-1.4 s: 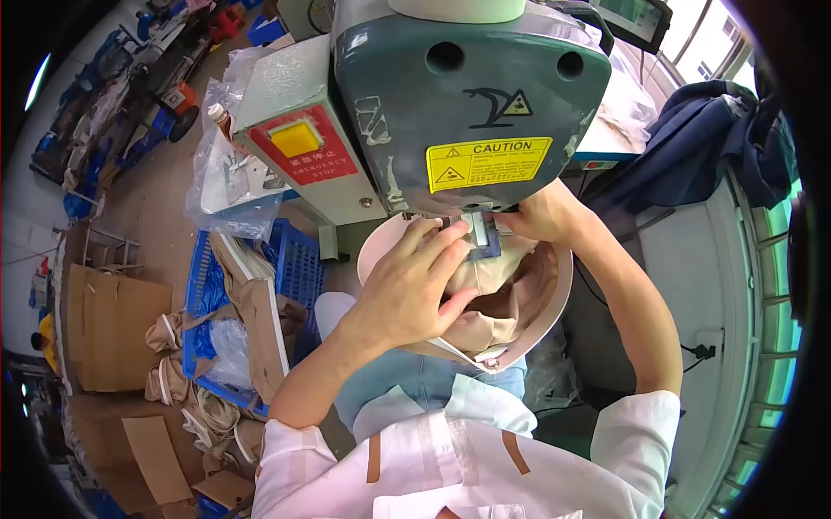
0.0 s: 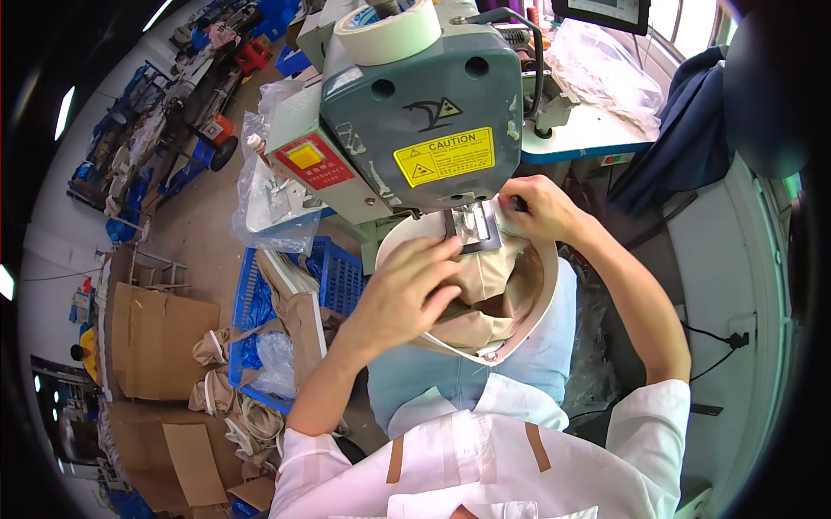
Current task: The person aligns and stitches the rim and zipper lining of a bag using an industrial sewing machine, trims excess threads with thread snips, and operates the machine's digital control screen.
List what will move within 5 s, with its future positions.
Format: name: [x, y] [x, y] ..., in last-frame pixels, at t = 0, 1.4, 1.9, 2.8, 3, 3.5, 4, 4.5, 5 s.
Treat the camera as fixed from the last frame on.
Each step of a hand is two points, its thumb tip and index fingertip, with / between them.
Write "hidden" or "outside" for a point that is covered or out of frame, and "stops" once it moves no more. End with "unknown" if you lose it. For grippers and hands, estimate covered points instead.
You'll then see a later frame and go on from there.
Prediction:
beige fabric bag with cream rim: [467, 283] [471, 280] [478, 285] [484, 278] stops
black thread snips: [518, 204] [578, 196] [523, 204] [585, 148] [622, 104] [614, 126] [599, 162] [590, 147] [595, 108]
white sewing thread: hidden hidden hidden hidden hidden hidden [528, 116] [526, 88] hidden
left hand: [449, 288]/[452, 263] [446, 213]/[447, 191] [429, 249]/[417, 227] [474, 279]/[479, 245] [472, 273]/[472, 246] [470, 216]/[464, 210] [460, 214]/[458, 219] [468, 214]/[464, 214] [464, 212]/[456, 202]
right hand: [505, 212]/[498, 203] [561, 159]/[535, 157] [501, 195]/[489, 168] [560, 127]/[543, 116] [601, 83]/[582, 77] [524, 182]/[512, 186] [549, 131]/[535, 100] [561, 107]/[525, 125] [562, 43]/[512, 41]

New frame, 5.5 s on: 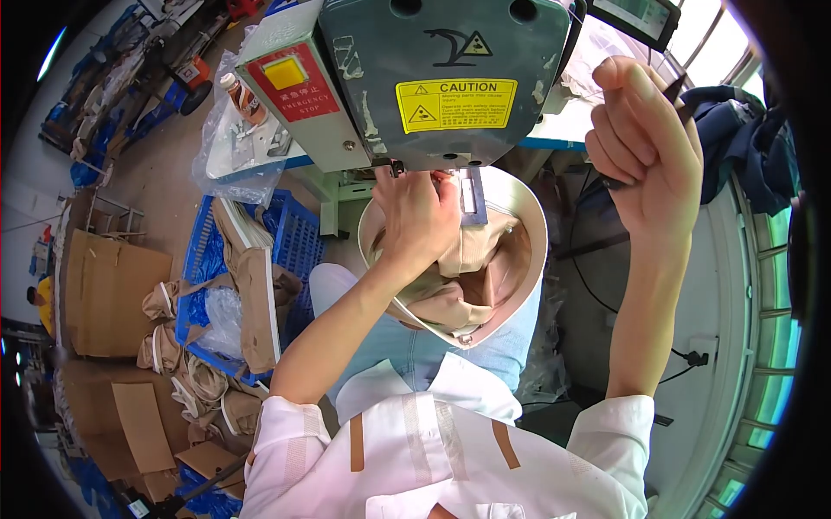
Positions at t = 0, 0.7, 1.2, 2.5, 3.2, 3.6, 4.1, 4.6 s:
black thread snips: [652, 127] [656, 144] [650, 126] [631, 93] [618, 90] [657, 115] [597, 134] [536, 160]
white sewing thread: hidden [611, 32] [597, 70] [587, 18] [603, 47] [612, 65] hidden hidden
left hand: [444, 185]/[439, 173] [440, 184]/[441, 169] [448, 187]/[438, 178] [445, 190]/[437, 169] [447, 187]/[440, 174] [446, 188]/[442, 175] [446, 195]/[443, 185] [460, 192]/[441, 173]
right hand: [641, 72]/[596, 74] [686, 73]/[626, 49] [672, 43]/[617, 30] [607, 42]/[569, 36] [593, 41]/[569, 49] [666, 52]/[610, 21] [567, 101]/[543, 91] [488, 157]/[495, 158]

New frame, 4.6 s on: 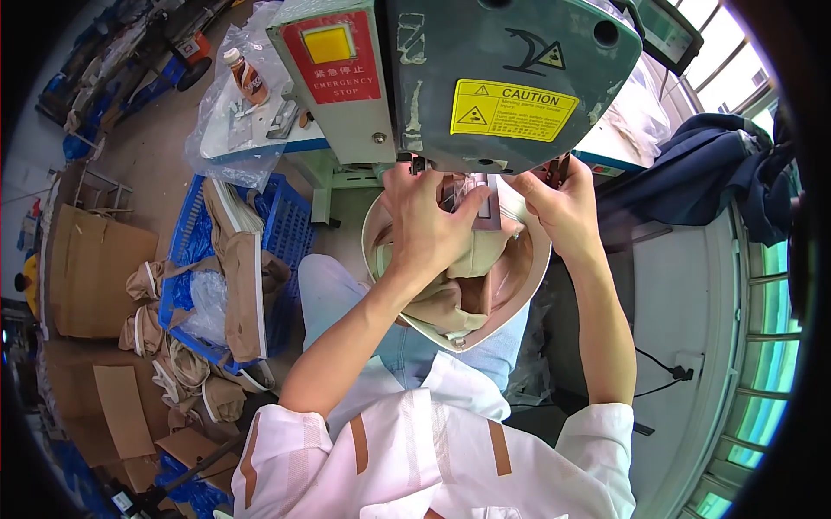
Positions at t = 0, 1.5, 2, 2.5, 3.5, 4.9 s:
black thread snips: [558, 173] [581, 162] [656, 164] [716, 160] [699, 159] [607, 234]
white sewing thread: hidden hidden hidden hidden [669, 83] [596, 169]
left hand: [474, 195]/[456, 173] [468, 189]/[458, 187] [460, 183]/[454, 183] [460, 181]/[454, 182] [460, 185]/[456, 185] [476, 196]/[463, 183]
right hand: [510, 164]/[516, 165] [553, 127]/[553, 121] [639, 114]/[601, 113] [714, 102]/[662, 59] [690, 109]/[655, 53] [585, 209]/[566, 193]

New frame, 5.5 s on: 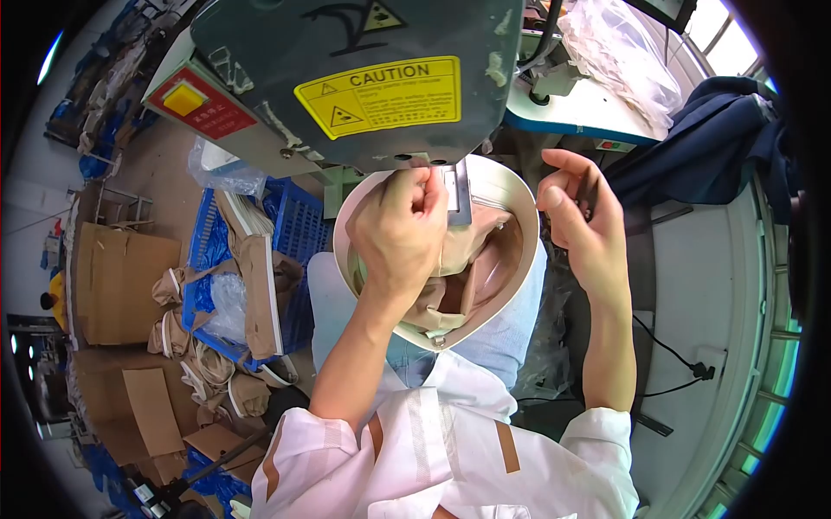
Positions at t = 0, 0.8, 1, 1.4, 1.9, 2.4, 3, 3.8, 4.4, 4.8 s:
black thread snips: [586, 195] [514, 212] [509, 210] [473, 185] [669, 134] [683, 141] [678, 199] [469, 191] [627, 182] [669, 29]
white sewing thread: [506, 176] [438, 213] [431, 202] [430, 193] hidden hidden [401, 224] [407, 204] [403, 210] [372, 207]
left hand: [432, 179]/[426, 182] [447, 205]/[445, 196] [432, 219]/[411, 178] [416, 197]/[416, 190] [417, 183]/[422, 176] [424, 185]/[425, 175] [413, 258]/[409, 257] [402, 251]/[407, 233] [398, 251]/[401, 235] [421, 270]/[418, 268]
right hand: [550, 187]/[545, 157] [501, 214]/[494, 182] [490, 214]/[487, 176] [472, 196]/[478, 166] [601, 59]/outside [639, 107]/[585, 34] [626, 159]/[618, 84] [454, 213]/[462, 181] [575, 126]/[557, 94] outside

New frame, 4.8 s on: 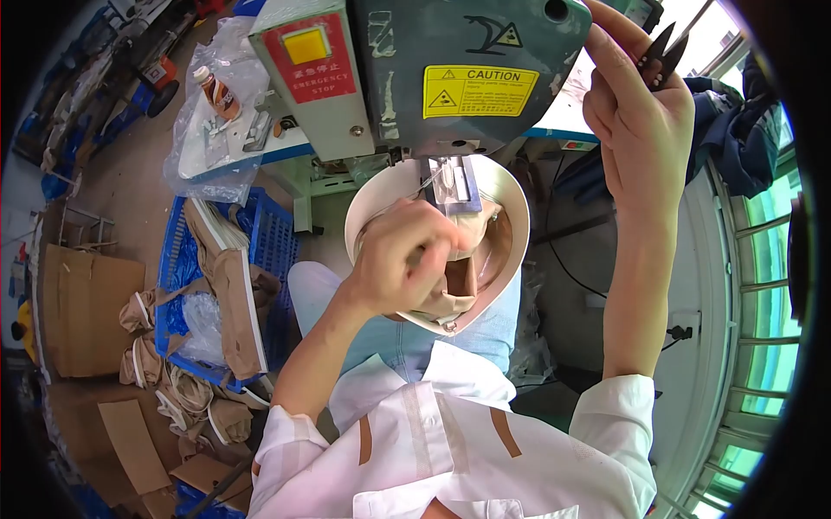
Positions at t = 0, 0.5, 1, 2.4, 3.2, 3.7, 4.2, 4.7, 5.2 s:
black thread snips: [656, 67] [656, 68] [664, 87] [631, 126] [636, 108] [611, 103] [615, 185] [590, 188] [437, 227]
white sewing thread: [430, 186] hidden hidden [337, 195] [378, 191] [410, 189] [404, 192] [387, 225] [341, 256]
left hand: [450, 250]/[450, 247] [445, 174]/[438, 159] [428, 183]/[428, 171] [289, 198]/[292, 194] [428, 173]/[416, 160] [401, 207]/[407, 203] [389, 203]/[393, 204] [366, 278]/[366, 278] [301, 327]/[302, 321]
right hand: [589, 20]/[572, 14] [591, 27]/[587, 20] [624, 45]/[592, 12] [640, 99]/[601, 64] [610, 90]/[578, 65] [586, 84]/[557, 65] [630, 180]/[581, 158] [591, 169]/[554, 150] [432, 240]/[409, 198]

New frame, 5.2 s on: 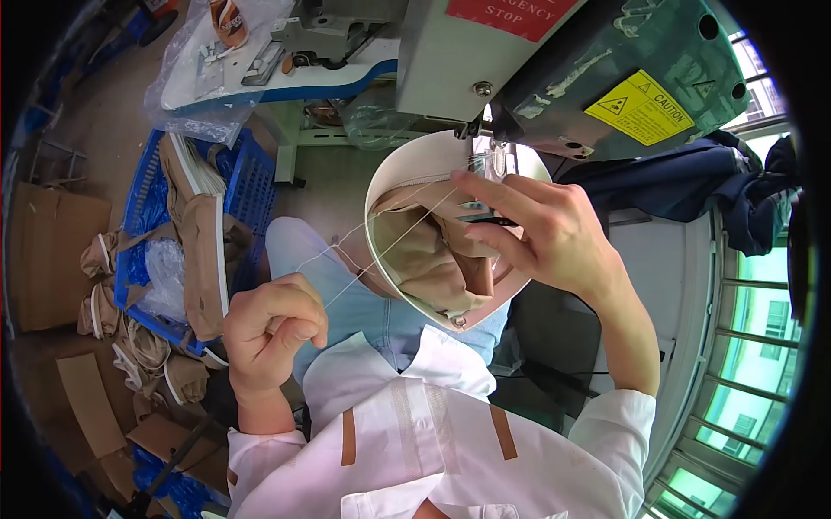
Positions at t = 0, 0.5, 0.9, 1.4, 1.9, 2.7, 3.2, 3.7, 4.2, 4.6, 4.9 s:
black thread snips: [493, 222] [451, 227] [561, 228] [530, 161] [558, 194] [639, 147] [666, 126] [687, 109] [563, 197] [561, 213] [565, 211]
white sewing thread: [379, 239] [353, 237] [423, 192] [494, 151] [390, 169] hidden hidden hidden [526, 195] [525, 203] [523, 202]
left hand: [319, 328]/[316, 317] [310, 289]/[304, 282] [486, 167]/[472, 145] [484, 157]/[474, 145] [346, 133]/[343, 123] [503, 160]/[490, 155] [490, 199]/[497, 195] [510, 221]/[518, 216] [531, 221]/[537, 211] [508, 204]/[528, 189] [500, 205]/[517, 196]
right hand: [481, 234]/[469, 182] [456, 244]/[473, 228] [545, 235]/[554, 211] [522, 170]/[523, 144] [563, 199]/[570, 195] [635, 130]/[616, 129] [679, 75]/[676, 84] [685, 93]/[667, 91] [530, 195]/[521, 196] [530, 216]/[528, 217] [536, 213]/[533, 211]

